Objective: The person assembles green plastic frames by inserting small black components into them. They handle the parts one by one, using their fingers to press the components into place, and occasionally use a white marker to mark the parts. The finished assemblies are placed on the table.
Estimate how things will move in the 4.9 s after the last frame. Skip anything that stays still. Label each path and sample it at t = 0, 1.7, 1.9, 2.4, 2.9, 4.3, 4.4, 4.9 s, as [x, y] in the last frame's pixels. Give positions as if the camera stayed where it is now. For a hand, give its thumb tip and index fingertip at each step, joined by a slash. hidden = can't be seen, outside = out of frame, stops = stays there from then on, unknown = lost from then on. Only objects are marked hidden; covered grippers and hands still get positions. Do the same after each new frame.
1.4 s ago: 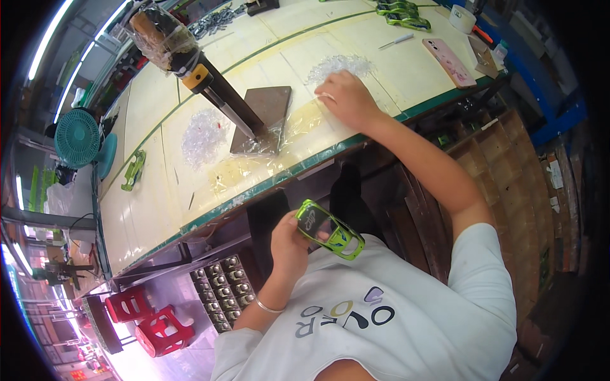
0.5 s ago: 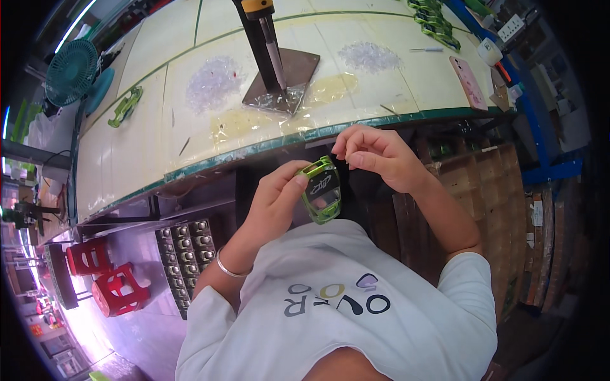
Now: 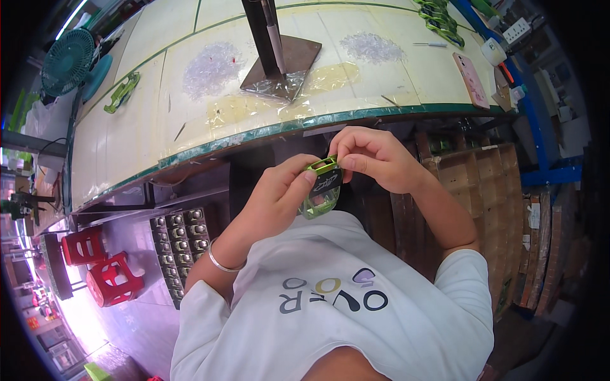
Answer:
green toy car body shell: [321, 187] [310, 179] [311, 135] [300, 106] [299, 103] [307, 90] [305, 89] [303, 86]
left hand: [312, 174]/[325, 170] [293, 172]/[301, 136] [297, 151]/[300, 106] [292, 115]/[297, 79] [297, 106]/[302, 78] [307, 173]/[274, 87] stops
right hand: [345, 161]/[344, 164] [328, 176]/[313, 130] [336, 110]/[299, 109] [336, 80]/[290, 80] [339, 78]/[296, 74] [338, 70]/[290, 88] stops

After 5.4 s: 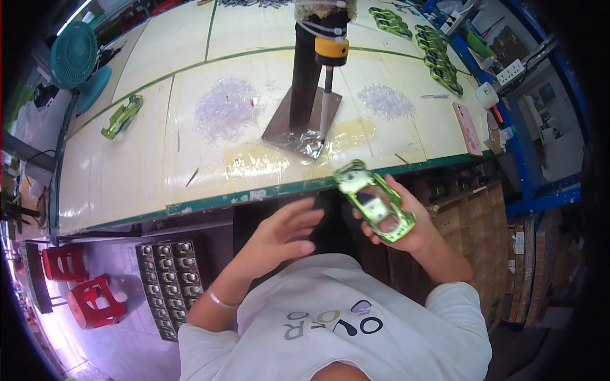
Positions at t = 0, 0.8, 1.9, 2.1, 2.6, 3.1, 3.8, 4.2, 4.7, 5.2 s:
green toy car body shell: [374, 201] [400, 50] stops
green toy car body shell: [122, 116] [121, 118] [364, 235] [366, 234] [366, 228] [366, 221] [366, 229] [370, 234] [369, 230] [380, 222]
left hand: [311, 246]/[305, 198] [131, 126]/[126, 120] [181, 126]/[184, 110] [142, 120]/[142, 107] [138, 119]/[140, 119] [139, 111]/[141, 112] [202, 156]/[208, 136] [239, 181]/[240, 170] [246, 222]/[247, 218] [272, 233]/[275, 227]
right hand: [392, 172]/[363, 184] [402, 66]/[406, 57] [358, 246]/[347, 217] [359, 246]/[346, 216] [358, 240]/[349, 213] [360, 230]/[350, 205] [358, 239]/[348, 211] [358, 247]/[348, 217] [352, 244]/[343, 213] [361, 239]/[368, 196]

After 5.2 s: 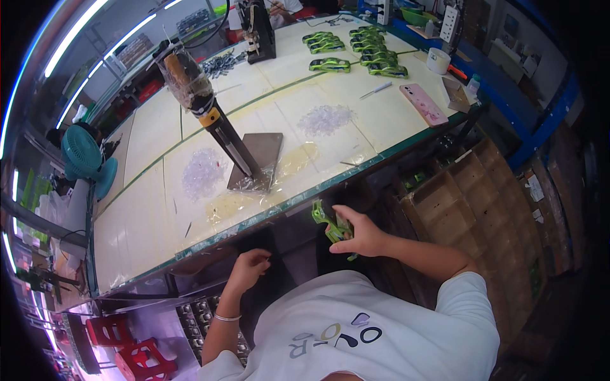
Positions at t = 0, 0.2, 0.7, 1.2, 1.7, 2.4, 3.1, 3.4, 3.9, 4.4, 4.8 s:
green toy car body shell: [334, 227] [334, 217] [334, 227] [331, 227] [316, 232] [312, 258] [316, 259] [304, 247] [305, 246] [304, 242] [299, 233]
left hand: [268, 264]/[270, 258] [290, 256]/[290, 242] [318, 241]/[316, 225] [321, 243]/[317, 218] [294, 229]/[304, 224] [286, 247]/[301, 246] [293, 247]/[306, 245] [289, 240]/[303, 233] [298, 244]/[305, 234] [286, 242]/[298, 231] [288, 242]/[290, 220]
right hand: [333, 248]/[332, 208] [337, 245]/[335, 201] [339, 248]/[331, 206] [336, 251]/[333, 210] [323, 252]/[318, 217] [366, 111]/[368, 111] [359, 130]/[355, 128] [333, 188]/[325, 184] [317, 227]/[307, 220] [309, 265]/[297, 217] [302, 258]/[287, 228]

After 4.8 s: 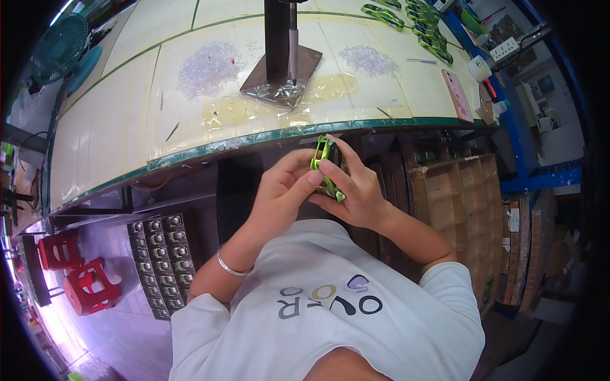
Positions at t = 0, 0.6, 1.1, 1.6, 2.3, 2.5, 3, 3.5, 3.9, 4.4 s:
green toy car body shell: [328, 168] [326, 153] [318, 117] [327, 117] [326, 117] [331, 109] [334, 104] [335, 103] [328, 104] [401, 56]
left hand: [317, 174]/[320, 149] [300, 162]/[307, 118] [309, 128]/[300, 87] [318, 119]/[304, 85] [324, 134]/[292, 93] [330, 155]/[285, 94] [333, 162]/[282, 91] [334, 163]/[285, 90] [323, 152]/[279, 91] [199, 126]/[195, 118]
right hand: [314, 198]/[321, 158] [351, 126]/[311, 118] [344, 89]/[301, 88] [353, 90]/[305, 87] [346, 92]/[309, 98] [350, 82]/[305, 98] [349, 80]/[299, 93] [351, 79]/[301, 94] [343, 77]/[300, 96] [410, 48]/[398, 50]

